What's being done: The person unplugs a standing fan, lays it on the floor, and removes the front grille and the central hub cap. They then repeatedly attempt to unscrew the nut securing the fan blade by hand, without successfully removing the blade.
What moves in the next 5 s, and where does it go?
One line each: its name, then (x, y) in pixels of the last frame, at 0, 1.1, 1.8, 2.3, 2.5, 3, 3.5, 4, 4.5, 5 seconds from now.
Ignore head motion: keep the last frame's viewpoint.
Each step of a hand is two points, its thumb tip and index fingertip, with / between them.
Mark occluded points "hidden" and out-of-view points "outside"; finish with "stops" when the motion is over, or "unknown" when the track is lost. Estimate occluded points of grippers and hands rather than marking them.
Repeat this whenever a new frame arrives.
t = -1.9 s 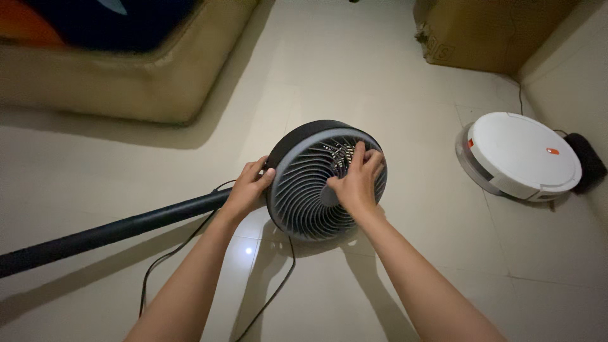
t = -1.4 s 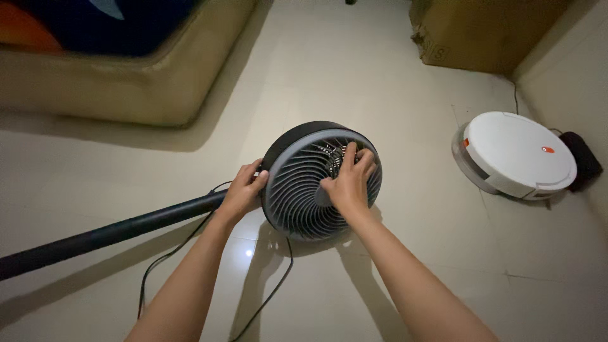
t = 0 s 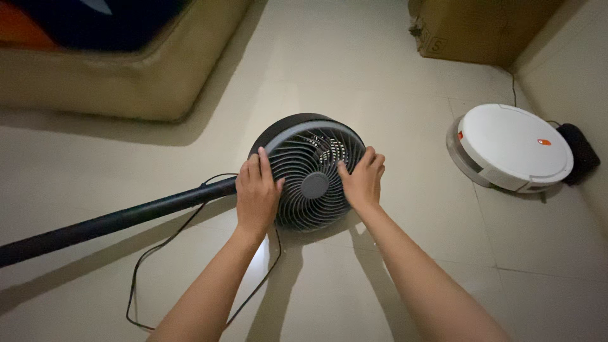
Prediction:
black standing fan: (304, 165) (303, 167) (301, 166) (303, 166) (305, 167) (307, 169) (299, 154) stops
round gray fan grille: (314, 180) (313, 180) (312, 180) (314, 180) (316, 181) (318, 184) (316, 191) (320, 198) (333, 216) (368, 217)
left hand: (283, 180)/(262, 149) (271, 176)/(261, 151) (274, 180)/(259, 152) (271, 183)/(252, 156) (260, 177)/(253, 157) (277, 189)/(257, 168) (276, 188)/(262, 169) (280, 194)/(268, 171) (291, 208)/(279, 178) (322, 217)/(314, 197)
right hand: (339, 165)/(369, 148) (340, 159)/(356, 135) (338, 154)/(346, 130) (340, 152)/(348, 127) (342, 152)/(350, 130) (345, 154)/(353, 128) (349, 172)/(363, 159) (360, 177)/(363, 172) (369, 184)/(374, 179) (406, 215)/(409, 203)

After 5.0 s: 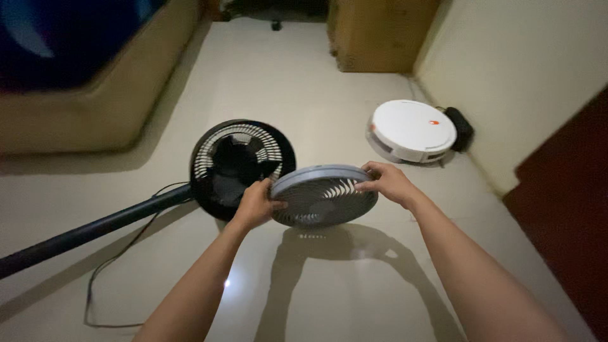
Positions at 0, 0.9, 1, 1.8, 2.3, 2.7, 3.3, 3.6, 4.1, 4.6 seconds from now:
black standing fan: (242, 171) (242, 171) (242, 171) (242, 171) (242, 171) (242, 171) (242, 171) (242, 171) (242, 171) (280, 127)
round gray fan grille: (323, 198) (375, 170) (379, 168) (397, 169) (398, 171) (399, 170) (407, 166) stops
left hand: (283, 206)/(273, 189) (336, 191)/(335, 182) (338, 190)/(336, 178) (363, 183)/(337, 176) (363, 187)/(341, 177) (366, 179)/(337, 166) (338, 153)/(321, 132) (277, 147)/(264, 129) (247, 147)/(234, 133) (272, 149)/(259, 135)
right hand: (357, 189)/(360, 179) (421, 175)/(415, 182) (422, 175)/(416, 184) (423, 175)/(430, 181) (422, 179)/(434, 181) (421, 177)/(439, 178) (371, 138)/(376, 127) (309, 139)/(312, 135) (282, 137)/(290, 135) (287, 139)/(296, 128)

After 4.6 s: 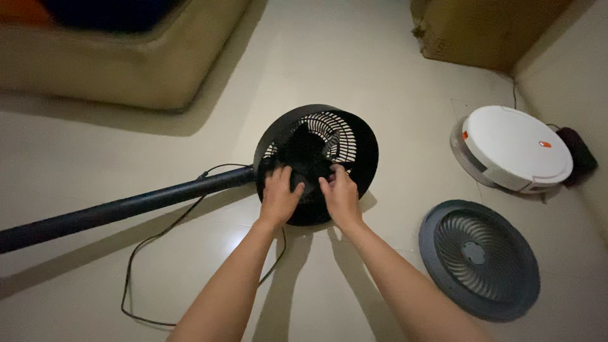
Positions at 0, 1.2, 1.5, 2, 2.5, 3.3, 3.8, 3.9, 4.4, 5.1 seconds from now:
left hand: (302, 185)/(289, 166) (306, 180)/(295, 181) (306, 182)/(292, 185) (304, 181)/(293, 181) (301, 183)/(289, 182) (298, 185)/(289, 184) (298, 184)/(290, 185) (298, 184)/(291, 186) (298, 185)/(293, 184) (297, 182)/(284, 186)
right hand: (320, 177)/(332, 165) (312, 186)/(324, 165) (310, 185)/(323, 165) (311, 184)/(325, 164) (305, 174)/(321, 173) (301, 180)/(318, 181) (303, 178)/(317, 178) (303, 178)/(316, 178) (303, 179)/(315, 171) (303, 178)/(318, 168)

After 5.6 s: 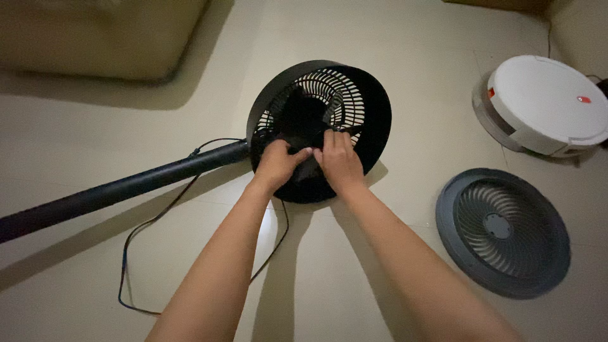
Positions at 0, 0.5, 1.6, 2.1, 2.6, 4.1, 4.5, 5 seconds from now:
left hand: (311, 151)/(299, 152) (310, 152)/(300, 153) (309, 154)/(303, 143) (313, 149)/(306, 142) (310, 149)/(303, 146) (309, 142)/(299, 140) (311, 151)/(305, 147) (309, 146)/(301, 157)
right hand: (315, 153)/(328, 135) (316, 152)/(325, 135) (311, 151)/(329, 138) (314, 148)/(334, 145) (312, 145)/(332, 142) (332, 134)/(333, 147) (331, 154)/(333, 146) (327, 153)/(333, 130)

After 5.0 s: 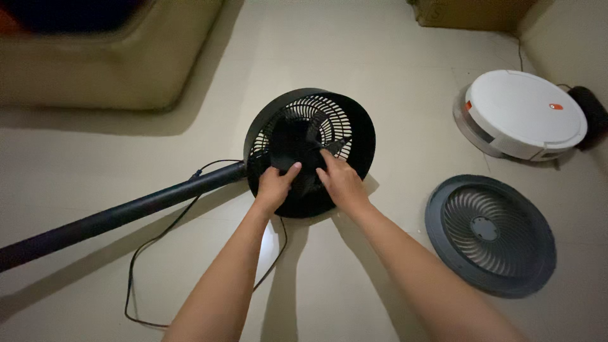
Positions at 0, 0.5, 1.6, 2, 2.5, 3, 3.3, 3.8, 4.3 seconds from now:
left hand: (300, 165)/(293, 176) (298, 165)/(291, 171) (296, 168)/(279, 181) (298, 167)/(282, 178) stops
right hand: (317, 171)/(322, 149) (314, 174)/(323, 156) (329, 177)/(316, 152) (328, 177)/(312, 153) (335, 181)/(319, 154) (334, 179)/(320, 159) (329, 176)/(314, 150) (332, 177)/(320, 161) (326, 178)/(314, 151)

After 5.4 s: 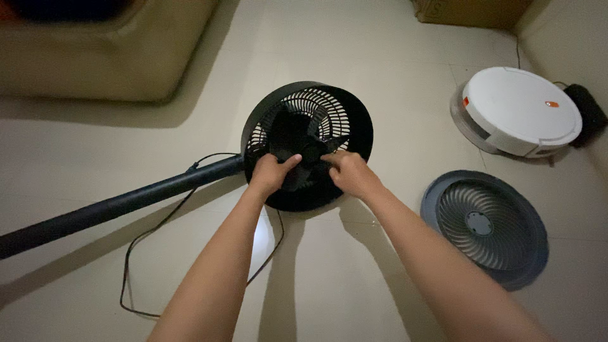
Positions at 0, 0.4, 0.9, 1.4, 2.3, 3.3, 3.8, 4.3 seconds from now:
right hand: (333, 167)/(323, 154) (329, 168)/(315, 144) (335, 166)/(324, 151) (329, 167)/(319, 146) (328, 171)/(318, 149) (329, 168)/(319, 149) (329, 173)/(319, 157) (323, 167)/(314, 145)

